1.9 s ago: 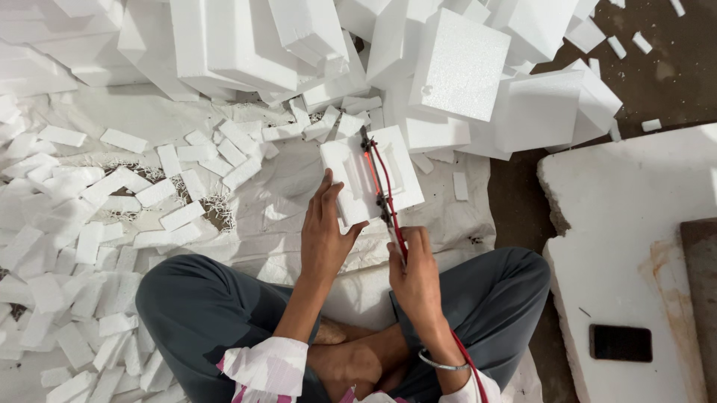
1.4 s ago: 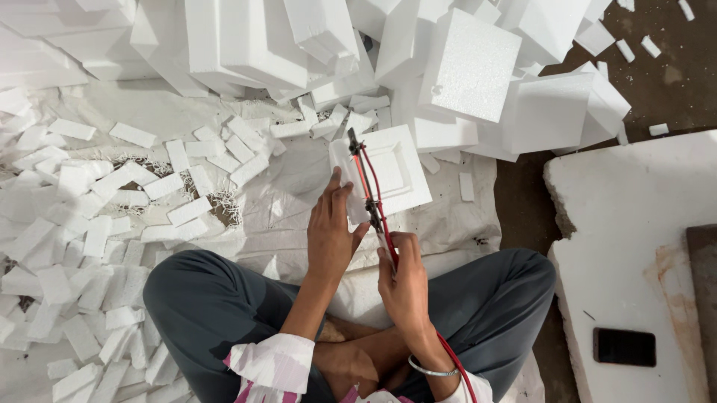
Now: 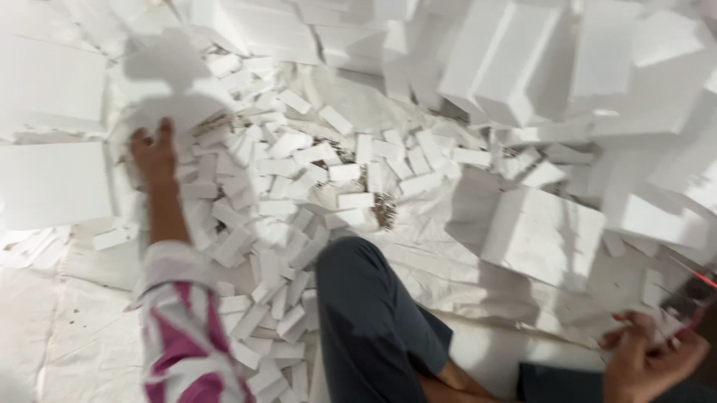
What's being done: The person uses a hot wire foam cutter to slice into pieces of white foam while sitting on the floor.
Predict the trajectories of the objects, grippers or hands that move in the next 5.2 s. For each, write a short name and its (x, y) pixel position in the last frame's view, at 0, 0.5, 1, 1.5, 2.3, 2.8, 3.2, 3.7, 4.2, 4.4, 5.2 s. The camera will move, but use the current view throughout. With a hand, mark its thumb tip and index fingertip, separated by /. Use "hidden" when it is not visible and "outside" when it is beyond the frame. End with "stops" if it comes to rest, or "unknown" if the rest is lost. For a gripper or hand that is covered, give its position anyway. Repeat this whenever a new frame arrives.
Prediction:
hot wire foam cutter: (686, 300) (678, 279) (687, 306) (648, 293) (611, 294) (577, 281) (560, 272) outside (703, 297) (707, 299) outside
square white foam block: (168, 84) (282, 107) (578, 261) (562, 256) (557, 258) (569, 259) (571, 257) (607, 292) (607, 292) (607, 292) (600, 288)
small white foam offcut: hidden hidden hidden hidden hidden hidden hidden (602, 284) (592, 282) (587, 264) hidden
left hand: (179, 119)/(152, 127) (242, 161)/(235, 149) (547, 302)/(540, 234) (533, 301)/(531, 247) (538, 303)/(535, 248) (542, 303)/(537, 250) (541, 298)/(532, 248) (560, 312)/(581, 264) (574, 298)/(597, 256) (584, 276)/(584, 255) (551, 323)/(567, 300)
right hand: (642, 321)/(665, 323) (627, 315)/(649, 314) (647, 349)/(651, 353) (627, 359)/(635, 342) (590, 351)/(612, 343) (560, 345)/(581, 337) (550, 340)/(567, 329) (665, 359)/(670, 363) (649, 347)/(660, 352) (652, 345)/(661, 347) (658, 344)/(669, 348)

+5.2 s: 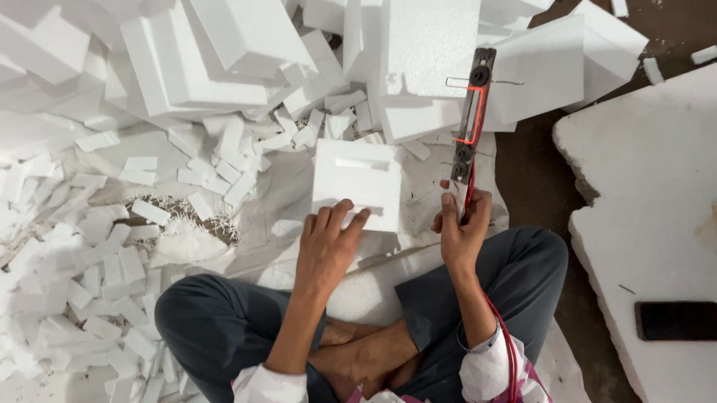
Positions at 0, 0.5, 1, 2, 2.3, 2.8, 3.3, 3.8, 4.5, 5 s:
hot wire foam cutter: (468, 134) (445, 145) (388, 177) (355, 195) (341, 202) (412, 128) (470, 121) (439, 213) hidden hidden
square white foam block: (357, 185) (351, 179) (343, 177) (349, 179) (348, 178) (358, 177) hidden hidden hidden hidden
square white foam block: hidden hidden hidden hidden hidden hidden hidden outside (24, 166) (104, 218)
left hand: (363, 231)/(358, 207) (344, 226)/(328, 190) (358, 226)/(328, 185) (356, 226)/(318, 183) (351, 228)/(319, 184) (361, 228)/(317, 185) (31, 296)/outside outside outside outside
right hand: (447, 197)/(458, 194) (442, 212)/(450, 211) (404, 240)/(411, 225) (373, 249)/(380, 236) (361, 255)/(366, 241) (415, 188)/(420, 181) (446, 191)/(460, 185) (416, 184)/(434, 166) (380, 159)/(393, 144) (339, 142)/(348, 127)

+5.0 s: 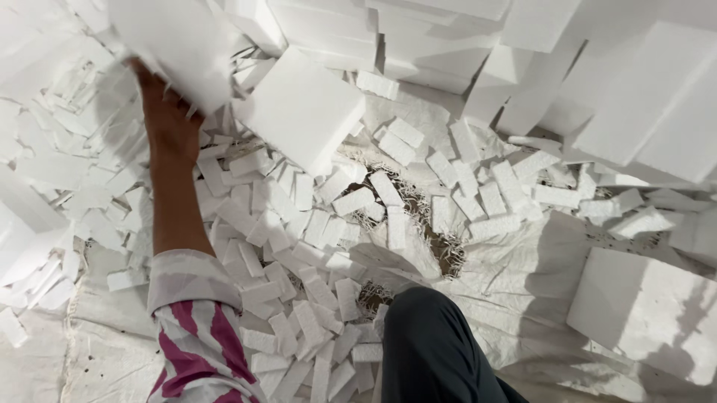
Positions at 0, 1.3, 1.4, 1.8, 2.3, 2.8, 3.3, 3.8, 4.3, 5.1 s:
hot wire foam cutter: hidden outside outside outside outside outside outside outside outside (697, 388)
white foam block with brown stain: (174, 47) (255, 208) (326, 217) (661, 337) (680, 350) (690, 359) (696, 359) (692, 357) (701, 359) (697, 358)
left hand: (149, 68)/(157, 68) (267, 258)/(229, 220) (325, 287)/(278, 234) (626, 363)/(588, 283) (651, 399)/(648, 339) outside/(654, 348) outside/(658, 351) outside/(656, 348) outside/(669, 355) (637, 400)/(652, 350)
right hand: (591, 249)/(608, 239) outside outside outside outside outside outside outside outside outside

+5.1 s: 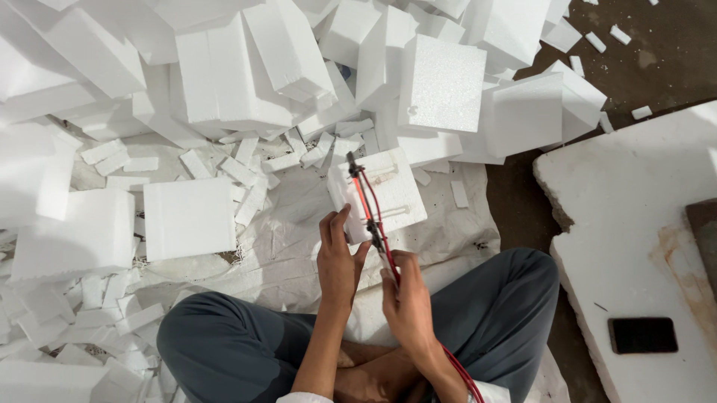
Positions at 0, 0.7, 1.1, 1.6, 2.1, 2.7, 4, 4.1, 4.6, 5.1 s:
hot wire foam cutter: (367, 213) (460, 166) (469, 165) (473, 164) (411, 192) (404, 198) (433, 157) (438, 160) (449, 158) (441, 166)
white foam block with brown stain: (379, 194) (380, 197) (380, 198) (374, 190) (368, 191) (374, 196) (359, 202) (357, 211) hidden hidden
square white foam block: (189, 218) (189, 218) (189, 218) (189, 218) (189, 218) (189, 218) (189, 218) (189, 218) (189, 218) (301, 199)
left hand: (370, 243)/(346, 207) (347, 212)/(342, 198) (373, 177)/(373, 168) (363, 229)/(378, 211) (371, 241)/(354, 200) (370, 247)/(355, 206) (355, 237)/(322, 211) (336, 244)/(312, 218) (160, 261)/(137, 223) (283, 256)/(266, 222)
right hand: (386, 273)/(392, 258) (441, 223)/(455, 224) (447, 218)/(461, 219) (457, 215)/(461, 219) (427, 250)/(432, 234) (424, 249)/(429, 234) (430, 218)/(430, 211) (433, 221)/(435, 216) (444, 217)/(448, 216) (442, 223)/(444, 217)

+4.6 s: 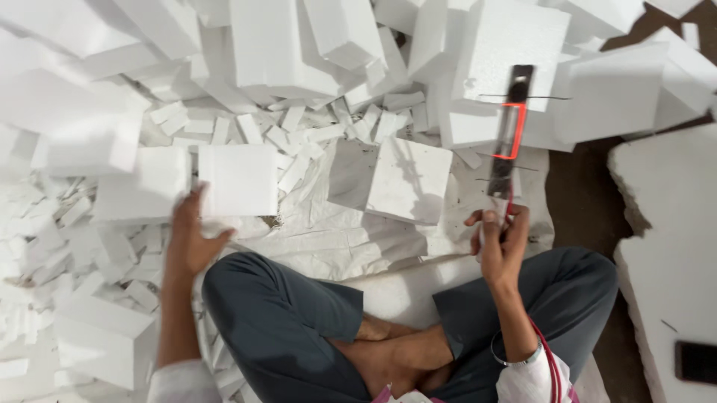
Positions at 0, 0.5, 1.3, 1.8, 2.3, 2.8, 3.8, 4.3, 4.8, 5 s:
hot wire foam cutter: (507, 146) (497, 154) (456, 185) (426, 191) (410, 193) (536, 164) (443, 180) (438, 185) (399, 200) (393, 201)
square white foam block: (237, 180) (334, 177) (410, 175) (415, 175) (419, 176) (406, 186) (402, 178) (407, 177) stops
left hand: (206, 222)/(189, 184) (312, 232)/(297, 197) (406, 222)/(393, 195) (405, 222)/(386, 193) (404, 223)/(383, 192) (417, 242)/(403, 204) (397, 230)/(382, 199) (397, 229)/(385, 199) (395, 231)/(376, 200) (395, 232)/(378, 201)
right hand: (492, 212)/(497, 212) (489, 219)/(492, 212) (460, 250)/(472, 234) (429, 254)/(440, 239) (423, 264)/(432, 242) (516, 224)/(527, 214) (456, 241)/(466, 228) (451, 244)/(460, 228) (416, 261)/(421, 246) (412, 261)/(419, 246)

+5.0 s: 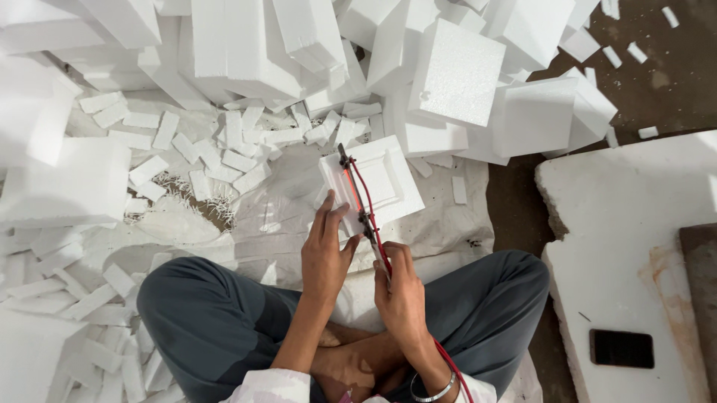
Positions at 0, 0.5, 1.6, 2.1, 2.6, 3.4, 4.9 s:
hot wire foam cutter: (360, 207) (445, 147) (469, 165) (478, 168) (426, 176) (394, 190) (457, 162)
square white foam block: (39, 356) (39, 356) (210, 214) (379, 180) (364, 177) (353, 183) (356, 202)
left hand: (360, 238)/(345, 208) (358, 227)/(330, 204) (206, 290)/(165, 260) (349, 234)/(339, 196) (347, 229)/(332, 195) (354, 227)/(341, 196) (311, 221)/(310, 189)
right hand: (378, 265)/(385, 250) (437, 208)/(440, 198) (452, 224)/(457, 223) (460, 225)/(462, 222) (432, 242)/(436, 225) (402, 243)/(407, 228) (443, 222)/(445, 221)

